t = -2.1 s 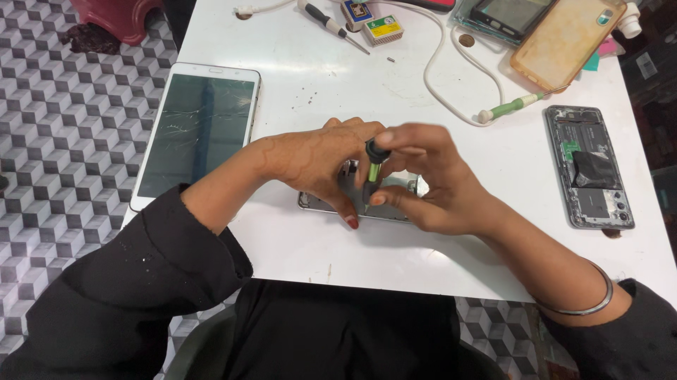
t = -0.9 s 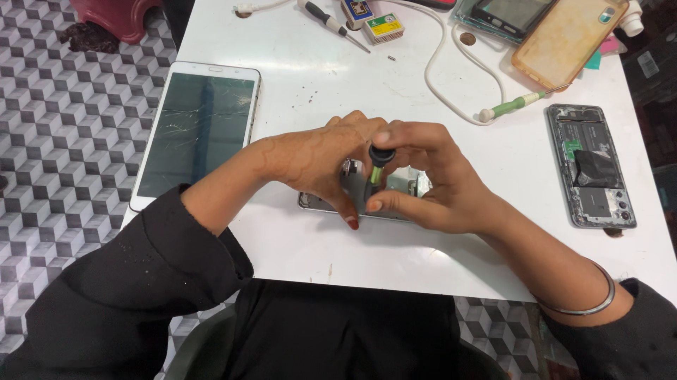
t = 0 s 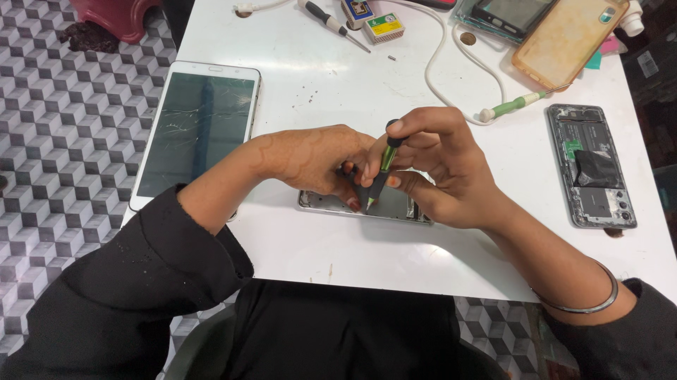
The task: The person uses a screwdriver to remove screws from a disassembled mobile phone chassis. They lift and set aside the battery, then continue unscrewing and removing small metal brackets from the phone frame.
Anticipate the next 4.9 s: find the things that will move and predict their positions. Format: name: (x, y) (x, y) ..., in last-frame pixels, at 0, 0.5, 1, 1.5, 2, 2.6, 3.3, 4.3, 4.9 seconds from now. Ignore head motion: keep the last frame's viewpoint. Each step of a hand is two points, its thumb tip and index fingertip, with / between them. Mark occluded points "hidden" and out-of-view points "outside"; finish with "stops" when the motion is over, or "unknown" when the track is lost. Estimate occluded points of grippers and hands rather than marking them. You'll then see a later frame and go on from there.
green and black precision screwdriver: (383, 169) (384, 169) (384, 169) (383, 169) (386, 169) (390, 162) (432, 107) (405, 112) (406, 112)
left hand: (357, 211)/(362, 185) (357, 213)/(364, 188) (358, 213)/(363, 190) (358, 214)/(365, 186) (356, 213)/(364, 186) (364, 221)/(371, 195) (327, 108)/(329, 107) (294, 83)/(297, 86) (279, 89)/(291, 97)
right hand: (394, 178)/(396, 133) (401, 182)/(397, 134) (397, 180)/(397, 135) (396, 182)/(397, 132) (400, 179)/(398, 134) (405, 172)/(408, 127) (422, 121)/(469, 71) (393, 124)/(425, 81) (395, 124)/(427, 82)

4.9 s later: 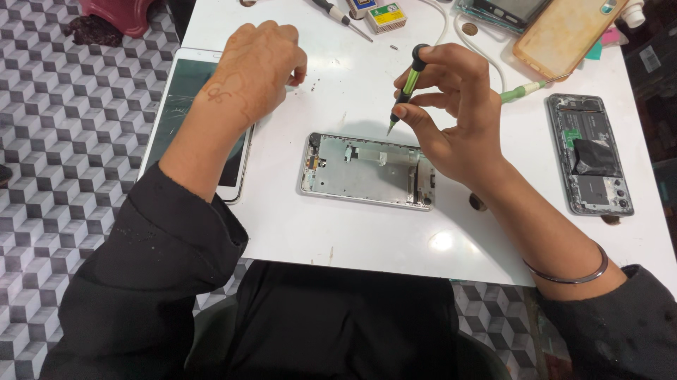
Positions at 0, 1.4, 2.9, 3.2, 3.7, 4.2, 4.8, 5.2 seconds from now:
green and black precision screwdriver: (407, 90) (404, 93) (413, 82) (411, 104) (367, 141) (363, 148) (364, 143) (368, 135)
left hand: (281, 72)/(292, 80) (295, 84)/(313, 90) (307, 92)/(333, 75) (321, 88)/(342, 74) (344, 95)/(321, 89) (335, 124)/(335, 120) (316, 132)/(304, 128) (304, 73)/(303, 76)
right hand: (396, 104)/(428, 58) (393, 107)/(425, 62) (405, 97)/(426, 55) (396, 116)/(402, 55) (369, 223)/(342, 123) (367, 209)/(340, 129) (369, 200)/(351, 132) (364, 201)/(353, 127)

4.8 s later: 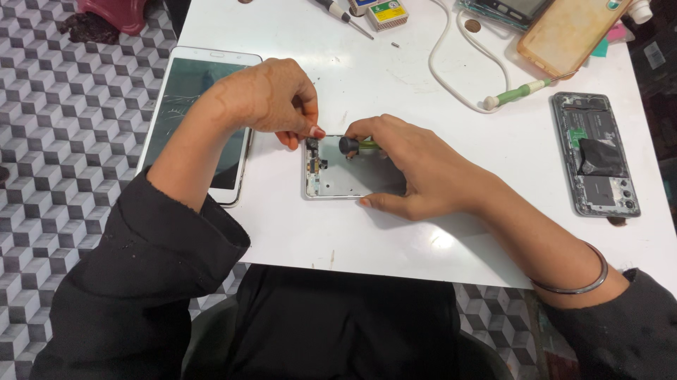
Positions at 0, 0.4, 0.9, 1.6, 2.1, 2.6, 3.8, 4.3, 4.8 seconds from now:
green and black precision screwdriver: (362, 146) (366, 138) (405, 101) hidden hidden hidden hidden hidden hidden
metal plate with Nokia battery: (365, 168) (366, 164) (381, 125) (461, 72) (450, 81) (418, 78) (407, 65) stops
left hand: (314, 135)/(303, 131) (302, 75)/(301, 78) (300, 65)/(303, 61) (284, 43)/(284, 44) (392, 118)/(391, 107) (389, 107)/(386, 113) (377, 87)/(337, 22) (369, 86)/(382, 74) (396, 105)/(396, 92)
right hand: (368, 203)/(349, 135) (362, 204)/(350, 130) (379, 167)/(394, 89) (517, 52)/(475, 47) (505, 44)/(468, 21) (447, 63)/(429, 29) (397, 102)/(402, 62) (392, 104)/(404, 70) (396, 99)/(410, 68)

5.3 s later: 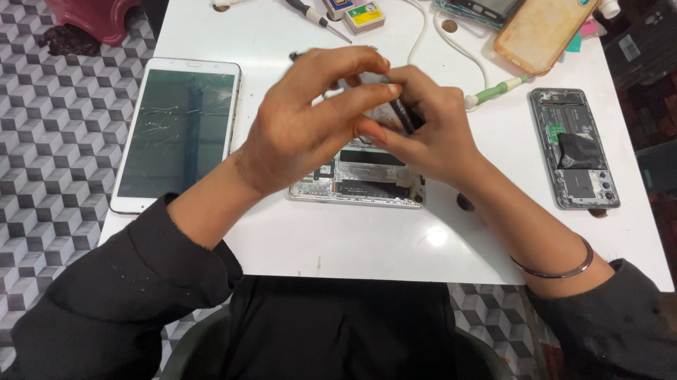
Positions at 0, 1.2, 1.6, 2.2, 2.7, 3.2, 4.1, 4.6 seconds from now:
green and black precision screwdriver: hidden hidden hidden (386, 79) (406, 74) (403, 99) (384, 133) (379, 148)
metal plate with Nokia battery: (379, 103) (356, 143) (357, 144) (368, 121) (368, 106) (359, 102) (348, 154) (345, 169)
left hand: (381, 119)/(394, 90) (356, 108)/(346, 101) (354, 108)/(344, 103) (340, 106)/(364, 92) (357, 108)/(349, 15) (350, 99)/(343, 83) (203, 18)/(283, 71) (330, 98)/(303, 92)
right hand: (361, 126)/(378, 86) (365, 119)/(358, 130) (363, 120)/(354, 128) (382, 94)/(374, 100) (374, 116)/(382, 88) (383, 143)/(367, 107) (373, 198)/(347, 141) (373, 213)/(346, 158)

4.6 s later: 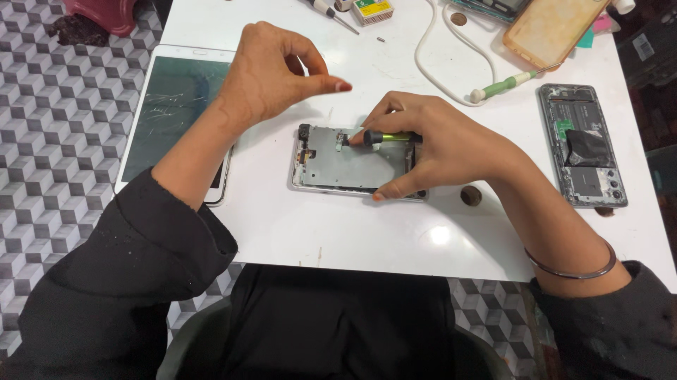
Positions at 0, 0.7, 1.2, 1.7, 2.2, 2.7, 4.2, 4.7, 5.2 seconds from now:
green and black precision screwdriver: (391, 137) (388, 144) (388, 146) (395, 130) (403, 117) (413, 113) (409, 124) stops
metal plate with Nokia battery: (357, 158) (354, 164) (353, 168) (353, 167) (357, 161) (359, 156) (367, 167) (363, 168) (360, 170)
left hand: (344, 86)/(317, 81) (336, 132)/(321, 115) (331, 150)/(327, 124) (325, 191)/(332, 136) (334, 183)/(331, 131) (336, 166)/(350, 129) (269, 43)/(272, 49) (292, 81)/(287, 73) (286, 82)/(290, 83)
right hand: (383, 202)/(357, 147) (379, 207)/(357, 151) (379, 215)/(358, 155) (383, 202)/(365, 129) (384, 185)/(398, 136) (386, 174)/(393, 138) (398, 146)/(419, 147) (392, 150)/(391, 135) (391, 147)/(393, 137)

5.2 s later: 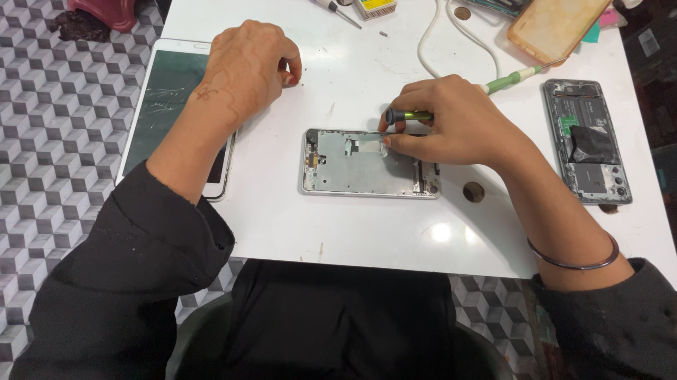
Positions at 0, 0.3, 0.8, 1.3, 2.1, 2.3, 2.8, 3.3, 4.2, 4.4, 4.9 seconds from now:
green and black precision screwdriver: (409, 116) (408, 116) (409, 116) (392, 132) (430, 99) (431, 106) (435, 118) (434, 142) (454, 64) (457, 59) (506, 43)
left hand: (288, 77)/(292, 77) (287, 75)/(293, 73) (280, 75)/(289, 80) (278, 72)/(293, 56) (360, 95)/(357, 97) (363, 101)/(365, 98) (361, 111)/(362, 108) (361, 123)/(365, 114) (346, 183)/(370, 130) (347, 180)/(354, 132) (349, 182)/(347, 135)
right hand: (394, 143)/(396, 133) (394, 142)/(397, 132) (391, 143)/(394, 126) (381, 209)/(362, 135) (386, 96)/(390, 90) (381, 102)/(387, 97) (370, 114)/(380, 102) (369, 119)/(377, 117) (407, 79)/(413, 77) (410, 73)/(415, 69) (460, 32)/(467, 34)

